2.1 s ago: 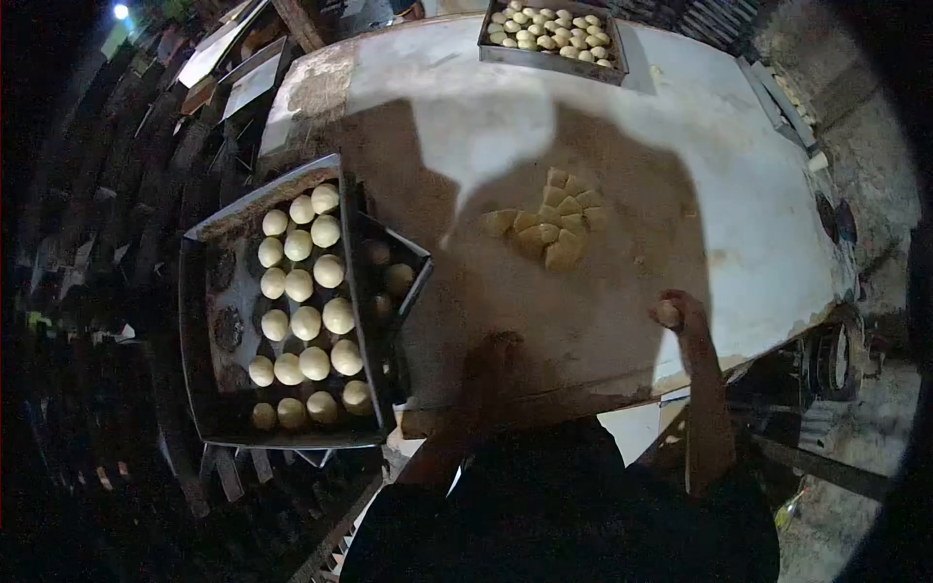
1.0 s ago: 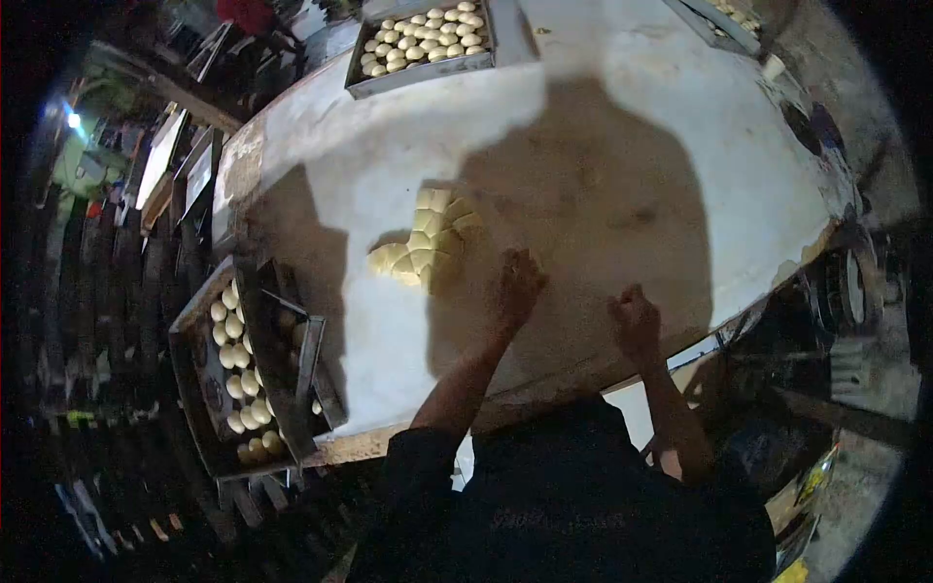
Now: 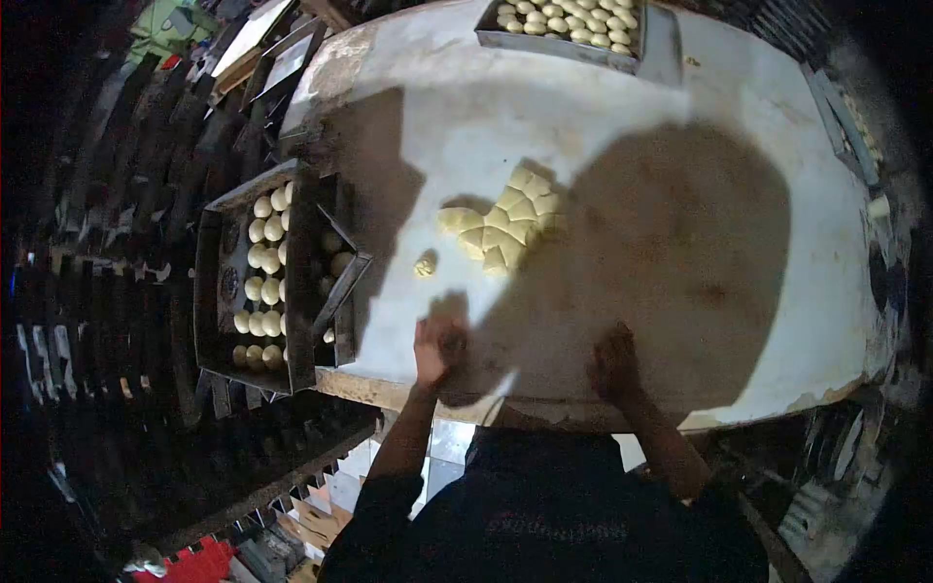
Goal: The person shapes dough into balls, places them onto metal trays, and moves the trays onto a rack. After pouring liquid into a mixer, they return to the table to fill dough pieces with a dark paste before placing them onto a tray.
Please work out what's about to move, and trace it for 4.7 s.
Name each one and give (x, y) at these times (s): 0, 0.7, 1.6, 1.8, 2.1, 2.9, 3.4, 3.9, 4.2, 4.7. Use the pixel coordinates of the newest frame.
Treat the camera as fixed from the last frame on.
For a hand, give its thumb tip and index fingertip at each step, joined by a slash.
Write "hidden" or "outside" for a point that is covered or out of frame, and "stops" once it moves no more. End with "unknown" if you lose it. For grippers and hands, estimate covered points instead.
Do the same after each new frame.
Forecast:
pale dough ball: (611, 354) (638, 332) (241, 261) stops
pale dough ball: (443, 340) (348, 404) (236, 287) stops
pale dough ball: hidden hidden hidden (568, 208) (566, 206) (601, 377) (610, 330) (592, 331) (647, 308) (654, 326)
pale dough ball: hidden hidden hidden hidden (552, 235) (419, 347) (453, 315) (462, 317) (408, 323) (384, 401)
left hand: (443, 333)/(437, 316) (331, 406)/(329, 384) (373, 409)/(383, 370) (519, 317)/(528, 306) (557, 227)/(573, 236) (417, 354)/(419, 345) (478, 327)/(469, 313) (476, 317)/(470, 304) (439, 327)/(440, 317) (351, 399)/(360, 369)
right hand: (597, 347)/(608, 336) (615, 316)/(619, 315) (551, 182)/(557, 170) (561, 208)/(568, 205) (560, 204)/(562, 207) (592, 396)/(600, 379) (594, 331)/(607, 326) (581, 332)/(589, 323) (633, 300)/(641, 289) (624, 301)/(627, 298)

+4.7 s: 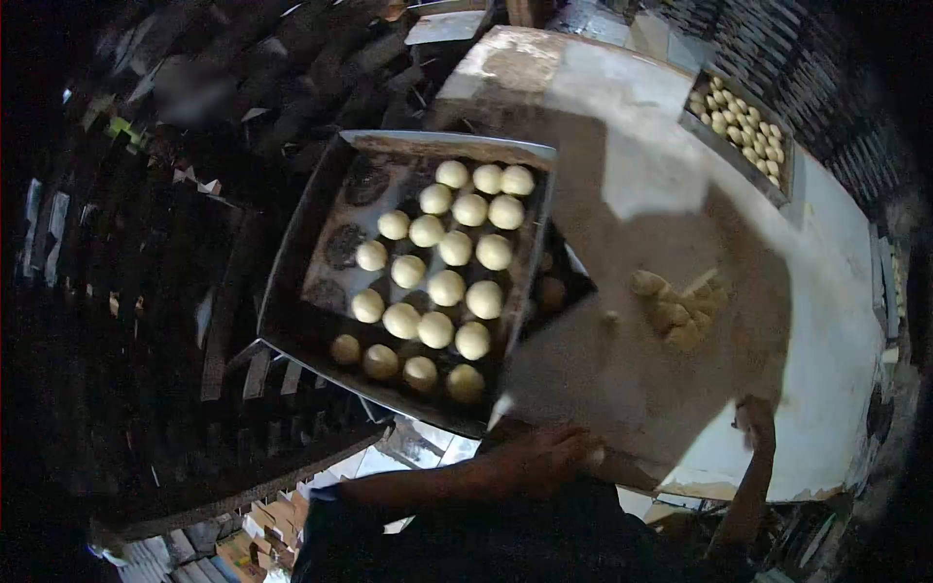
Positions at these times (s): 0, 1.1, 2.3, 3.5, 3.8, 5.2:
pale dough ball: (745, 417) (415, 164) stops
pale dough ball: (590, 455) (400, 194) stops
pale dough ball: hidden (713, 285) (726, 472) (757, 397) (710, 395) (733, 432)
pale dough ball: hidden hidden (577, 430) (586, 351) (592, 416) (633, 388)
small dough scrap: (611, 319) (611, 319) (611, 319) (611, 319) (611, 319) (640, 347)
left hand: (568, 452)/(583, 420) (645, 453)/(661, 435) (587, 428)/(588, 419) (593, 364)/(593, 357) (605, 421)/(607, 411) (662, 397)/(648, 367)
right hand: (739, 394)/(736, 391) (704, 289)/(711, 273) (726, 467)/(729, 460) (745, 387)/(752, 382) (697, 381)/(699, 377) (719, 423)/(719, 430)

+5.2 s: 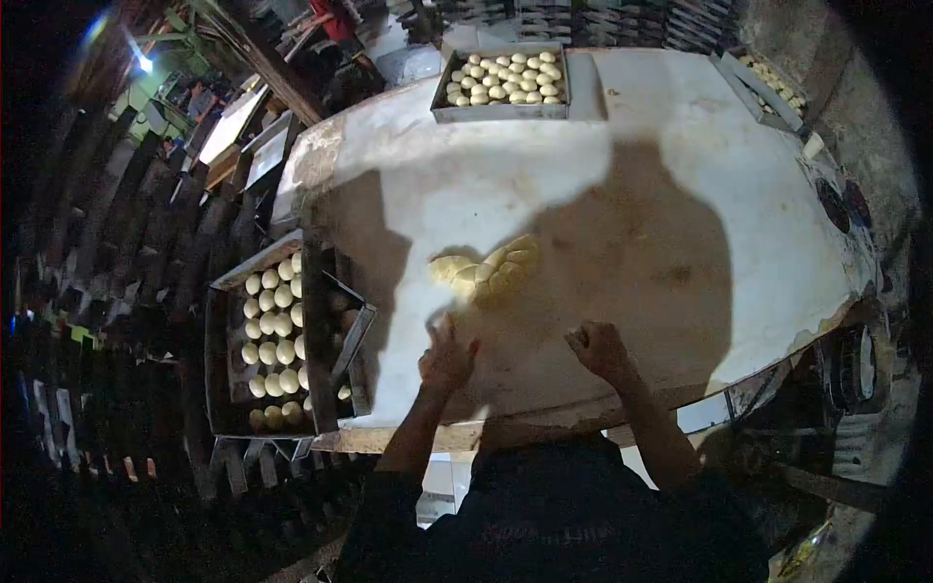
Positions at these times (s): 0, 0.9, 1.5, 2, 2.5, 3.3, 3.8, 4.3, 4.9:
pale dough ball: (583, 338) (510, 420) (598, 335) (581, 316) (569, 290) (229, 417) (243, 417) stops
pale dough ball: (448, 354) (462, 447) (426, 362) (424, 352) (430, 351) (232, 419) stops
pale dough ball: hidden hidden hidden hidden hidden hidden (451, 279) (618, 332) (473, 424)
pale dough ball: hidden hidden hidden hidden hidden hidden hidden (488, 284) (433, 414)
left hand: (480, 348)/(459, 331) (466, 454)/(466, 441) (446, 361)/(436, 353) (442, 354)/(434, 347) (439, 349)/(438, 344) (226, 419)/(225, 411) (378, 425)/(371, 407) (505, 273)/(495, 277) (432, 413)/(432, 402)
right hand: (568, 338)/(583, 344) (491, 417)/(501, 410) (578, 340)/(587, 323) (567, 315)/(572, 299) (554, 288)/(561, 284) (220, 428)/(212, 415) (449, 280)/(456, 278) (611, 325)/(617, 320) (473, 415)/(470, 408)

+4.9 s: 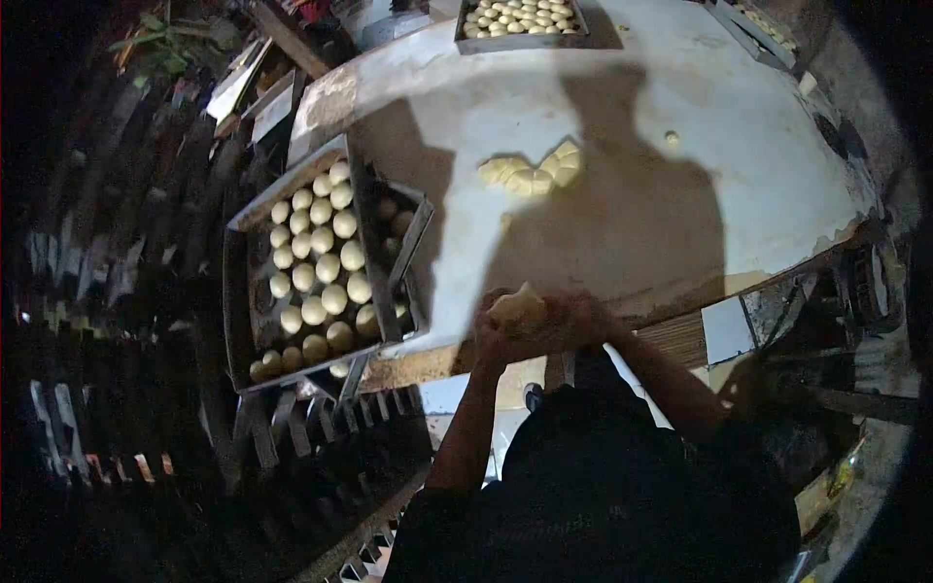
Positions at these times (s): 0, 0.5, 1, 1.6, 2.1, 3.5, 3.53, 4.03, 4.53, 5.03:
pale dough ball: (561, 313) (658, 254) (631, 279) (651, 209) (642, 181) (625, 238) (627, 236) (633, 217) (638, 202) (517, 179)
pale dough ball: (515, 309) (480, 329) (523, 325) (461, 308) (456, 284) (492, 265) (494, 266) (474, 277) (486, 268) (354, 321)
left hand: (516, 305)/(511, 298) (493, 315)/(488, 311) (544, 296)/(537, 283) (499, 269)/(494, 260) (476, 251)/(469, 246) (523, 251)/(509, 228) (520, 248)/(504, 223) (500, 249)/(487, 243) (489, 250)/(496, 246) (298, 337)/(290, 307)
right hand: (562, 301)/(555, 297) (650, 245)/(656, 240) (621, 263)/(623, 247) (635, 200)/(636, 190) (624, 168)/(631, 161) (616, 227)/(620, 227) (619, 225)/(622, 225) (623, 206)/(629, 195) (618, 190)/(625, 185) (498, 183)/(501, 183)

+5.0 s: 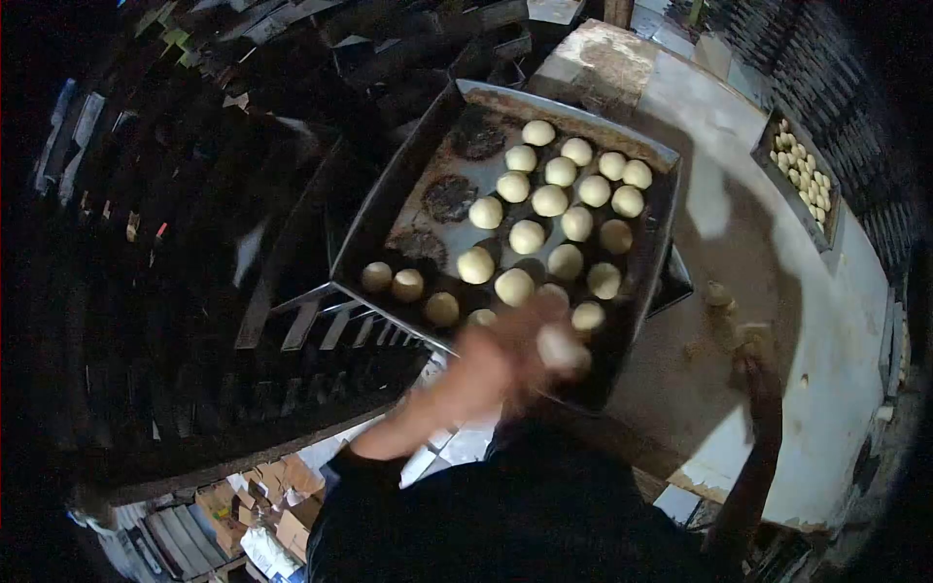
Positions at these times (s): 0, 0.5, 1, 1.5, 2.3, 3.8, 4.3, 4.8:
pale dough ball: (749, 357) (438, 250) stops
pale dough ball: (560, 347) (399, 240) stops
pale dough ball: hidden hidden hidden hidden (705, 458) (776, 400) (776, 388) (688, 428)
pale dough ball: hidden hidden hidden (693, 308) (652, 430) (653, 345) (655, 335) (656, 410)
left hand: (551, 372)/(566, 330) (393, 241)/(388, 194) (737, 319)/(733, 300) (710, 317)/(699, 310) (653, 440)/(651, 423) (662, 349)/(658, 332) (667, 336)/(667, 328) (680, 418)/(693, 399)
right hand: (750, 364)/(744, 355) (474, 247)/(471, 226) (758, 412)/(757, 415) (763, 421)/(763, 423) (692, 443)/(695, 432) (749, 388)/(757, 380) (762, 377)/(766, 378) (667, 415)/(660, 404)

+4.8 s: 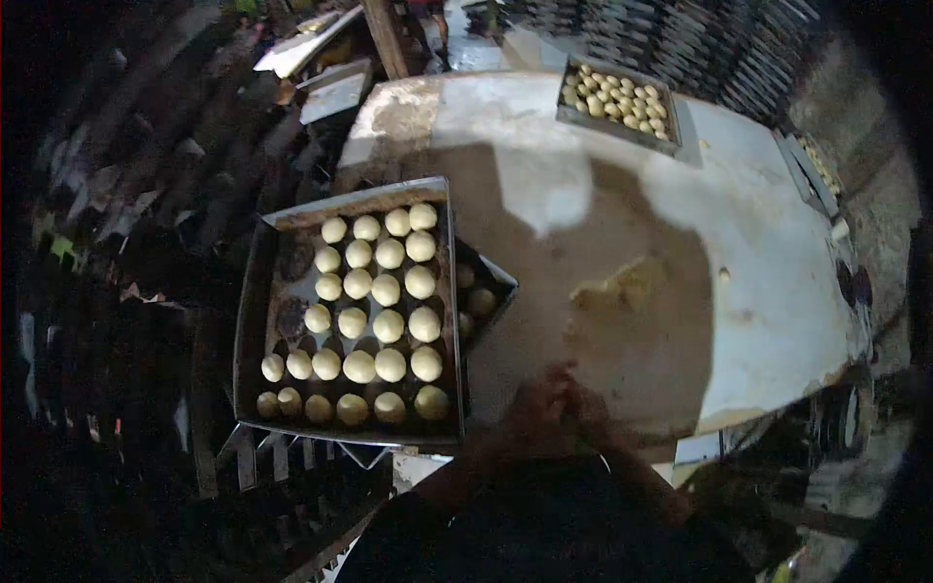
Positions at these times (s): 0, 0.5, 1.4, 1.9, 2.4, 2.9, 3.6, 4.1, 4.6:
pale dough ball: (576, 401) (597, 328) (707, 346) (695, 355) (165, 354) (198, 434) hidden hidden hidden
pale dough ball: (542, 401) (558, 409) (534, 383) (546, 426) (275, 333) (184, 437) hidden hidden hidden
left hand: (568, 396)/(573, 371) (571, 406)/(566, 404) (552, 377)/(544, 369) (559, 436)/(569, 411) (273, 338)/(275, 326) (188, 477)/(145, 455) unknown
right hand: (565, 397)/(558, 389) (578, 331)/(582, 325) (687, 348)/(692, 342) (688, 351)/(685, 352) (269, 335)/(257, 314) (548, 273)/(553, 264) outside outside outside

